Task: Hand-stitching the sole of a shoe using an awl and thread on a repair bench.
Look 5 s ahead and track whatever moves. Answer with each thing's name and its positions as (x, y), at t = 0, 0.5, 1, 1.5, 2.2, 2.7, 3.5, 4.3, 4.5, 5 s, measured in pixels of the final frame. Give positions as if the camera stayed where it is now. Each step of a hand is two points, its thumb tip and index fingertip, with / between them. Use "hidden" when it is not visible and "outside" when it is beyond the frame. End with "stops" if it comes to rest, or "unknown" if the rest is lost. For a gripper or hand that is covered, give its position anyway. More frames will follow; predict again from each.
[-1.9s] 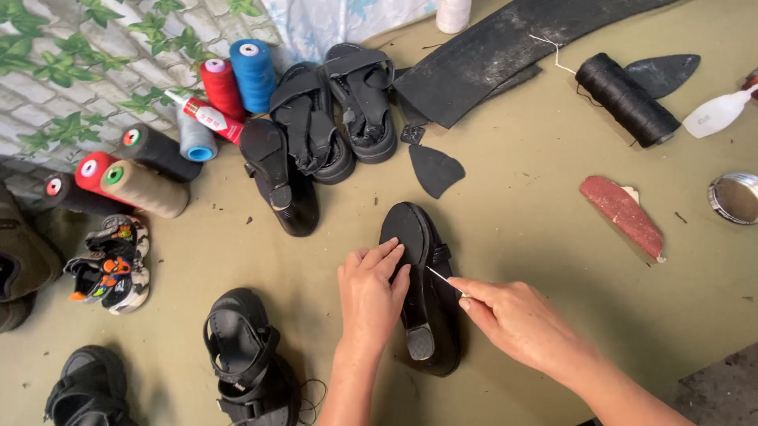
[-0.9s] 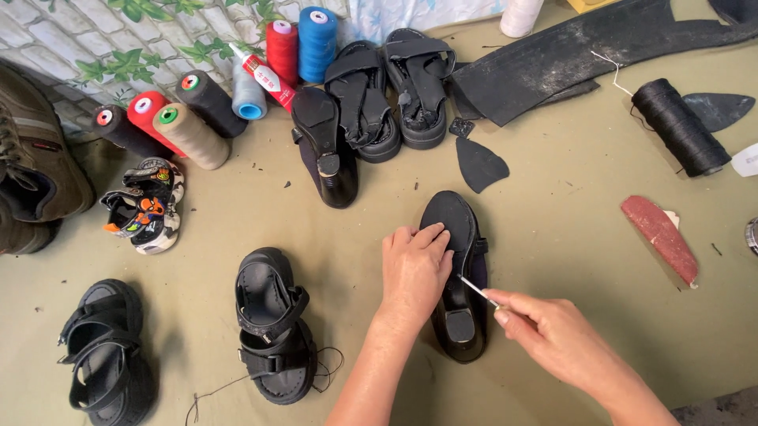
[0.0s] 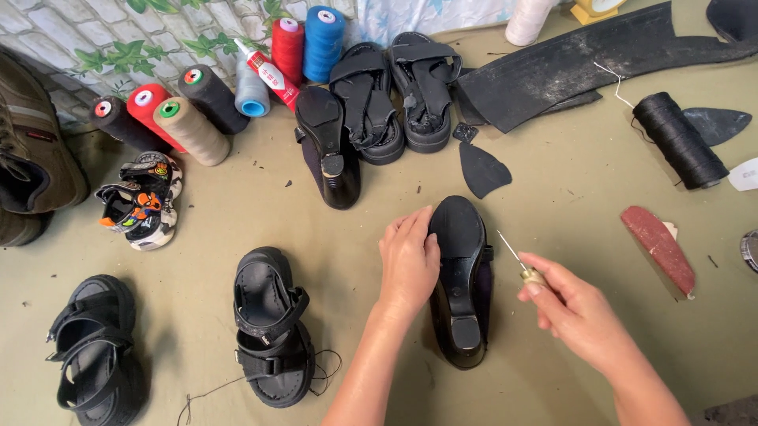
wooden-handled awl: (531, 275) (499, 265) (493, 261) (490, 258) (490, 259) (489, 266) (492, 274) (496, 259) (479, 261) (477, 245)
black heeled shoe: (459, 280) (458, 278) (451, 279) (446, 281) (445, 282) (448, 283) (445, 284) stops
left hand: (427, 240)/(430, 210) (415, 254)/(428, 224) (402, 252)/(410, 221) (405, 279)/(408, 246) (412, 275)/(416, 242) (417, 258)/(415, 230) (406, 275)/(419, 238) (396, 288)/(428, 250) (402, 284)/(430, 251) (403, 286)/(430, 251)
right hand: (535, 288)/(519, 258) (502, 276)/(494, 248) (497, 272)/(487, 246) (491, 270)/(485, 244) (493, 270)/(487, 245) (493, 277)/(485, 253) (493, 289)/(491, 260) (483, 273)/(487, 252) (470, 272)/(468, 248) (473, 249)/(468, 233)

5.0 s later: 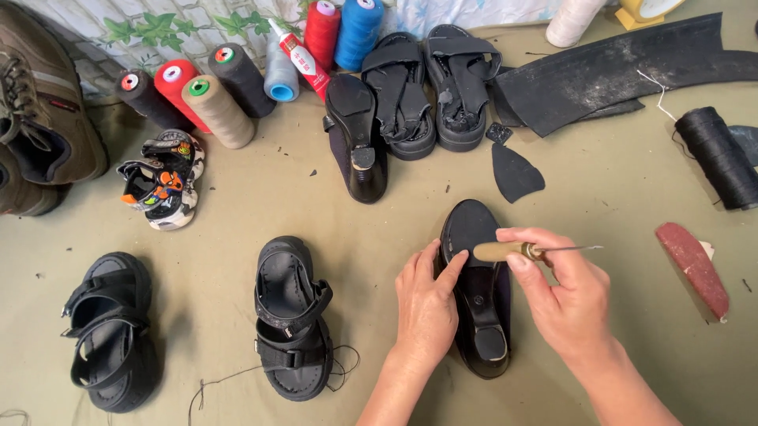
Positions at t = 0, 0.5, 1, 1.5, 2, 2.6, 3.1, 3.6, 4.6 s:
wooden-handled awl: (523, 251) (482, 250) (465, 264) (527, 313) (560, 320) (536, 341) (528, 341) (581, 250) (482, 184)
black heeled shoe: (478, 286) (466, 293) (466, 293) (479, 291) (494, 288) (494, 285) (491, 288) (502, 285) (499, 278)
left hand: (430, 286)/(463, 252) (422, 305)/(427, 268) (430, 358)/(427, 318) (490, 371)/(472, 323) (491, 360)/(486, 329) (489, 359)/(486, 328) (488, 361)/(487, 332) (478, 289)/(483, 262) (450, 278)/(479, 253)
right hand: (518, 254)/(514, 237) (478, 255)/(472, 236) (463, 270)/(472, 280) (527, 318)/(519, 302) (559, 325)/(550, 306) (545, 347)/(534, 336) (529, 347)/(524, 328) (583, 253)/(584, 240) (478, 199)/(474, 172)

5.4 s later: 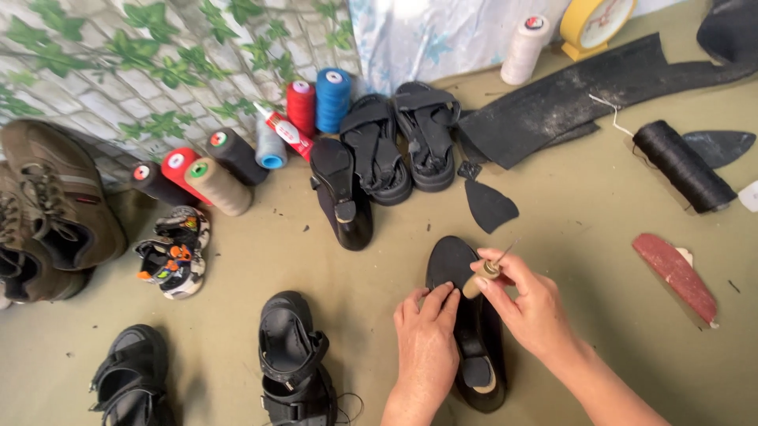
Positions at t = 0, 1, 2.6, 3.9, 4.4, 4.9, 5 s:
wooden-handled awl: (486, 272) (496, 253) (461, 251) (542, 284) (578, 258) (560, 248) (537, 246)
right hand: (482, 281)/(482, 255) (491, 265)/(490, 236) (456, 263)/(453, 239) (533, 290)/(541, 261) (570, 266)/(574, 239) (555, 258)/(553, 230) (535, 254)/(531, 229)

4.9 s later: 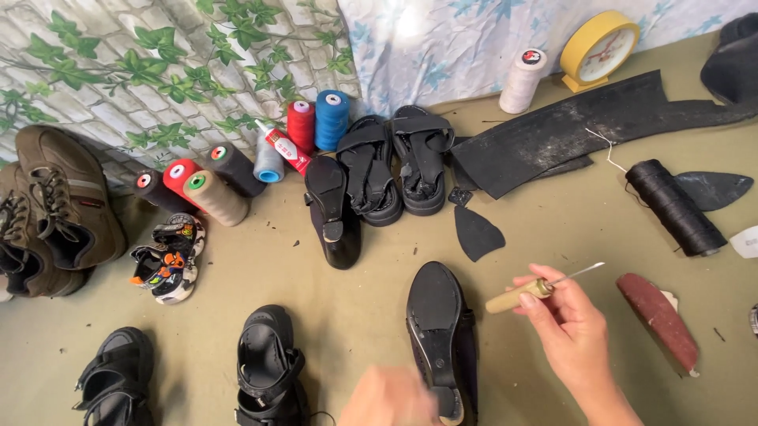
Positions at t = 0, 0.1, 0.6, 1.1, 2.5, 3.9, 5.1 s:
wooden-handled awl: (533, 290) (510, 286) (446, 255) (462, 276) (481, 277) (449, 271) (408, 297)
black heeled shoe: (442, 343) (442, 343) (451, 346) (454, 350) (453, 354) (450, 353) (441, 351)
left hand: (425, 404)/(406, 424) (426, 351)/(427, 335) (434, 338)/(434, 308) (432, 332)/(436, 313) (434, 331)/(437, 314) (426, 334)/(434, 312) (398, 386)/(389, 354)
right hand: (527, 300)/(528, 271) (507, 294)/(507, 267) (440, 264)/(440, 246) (460, 281)/(460, 260) (476, 284)/(480, 257) (444, 274)/(445, 252) (403, 303)/(403, 284)

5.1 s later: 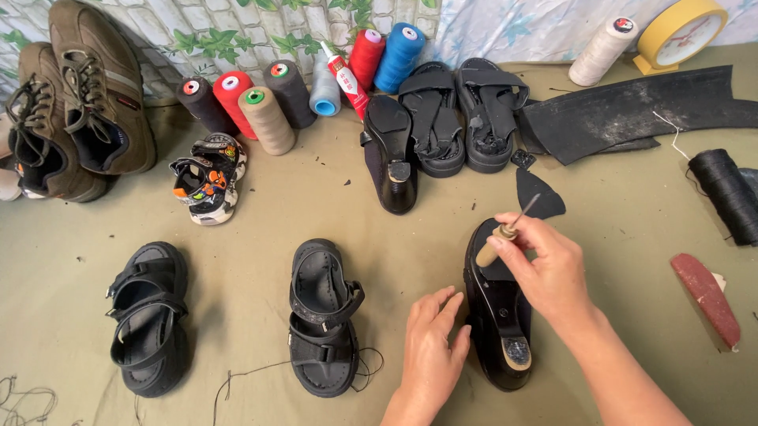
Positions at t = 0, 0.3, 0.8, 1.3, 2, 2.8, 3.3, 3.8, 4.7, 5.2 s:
wooden-handled awl: (502, 235) (544, 219) (593, 251) (588, 216) (598, 244) (587, 283) (582, 209) (573, 220) (586, 282) (571, 286)
black heeled shoe: (499, 303) (499, 303) (499, 303) (513, 306) (513, 305) (516, 301) (517, 305) (519, 304) (518, 309) (516, 312)
left hand: (464, 326)/(459, 294) (460, 329)/(457, 298) (482, 337)/(483, 305) (508, 288)/(512, 264) (504, 286)/(510, 265) (491, 346)/(494, 315) (507, 297)/(514, 269) (507, 297)/(515, 267) (511, 276)/(512, 280) (507, 276)/(515, 273)
right hand: (495, 240)/(498, 221) (539, 222)/(544, 203) (590, 252)/(594, 235) (586, 219)/(589, 200) (598, 246)/(595, 231) (583, 286)/(588, 275) (577, 214)/(584, 191) (568, 225)/(573, 207) (577, 285)/(583, 267) (563, 290)/(571, 271)

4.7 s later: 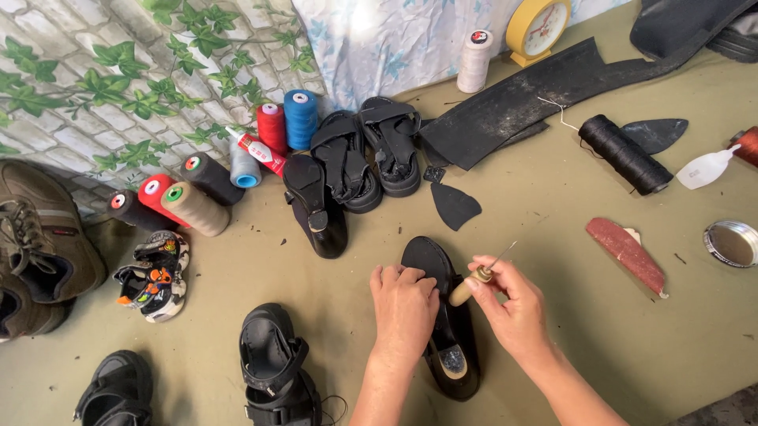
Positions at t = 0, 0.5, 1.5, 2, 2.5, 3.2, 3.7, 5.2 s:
wooden-handled awl: (478, 277) (465, 285) (450, 264) (435, 209) (438, 206) (461, 285) (428, 309) (526, 369)
black heeled shoe: (443, 316) (443, 320) (428, 318) (435, 320) (438, 312) (441, 321) (418, 327) (439, 319)
left hand: (428, 288)/(432, 291) (426, 288)/(433, 283) (401, 340)/(406, 323) (414, 312)/(423, 282) (412, 307)/(423, 280) (402, 293)/(417, 255) (358, 327)/(365, 284) (457, 387)/(435, 346)
right hand: (472, 283)/(474, 264) (460, 290)/(462, 271) (442, 274)/(450, 246) (425, 218)/(430, 200) (430, 212)/(434, 200) (452, 291)/(453, 270) (421, 318)/(417, 295) (530, 368)/(501, 356)

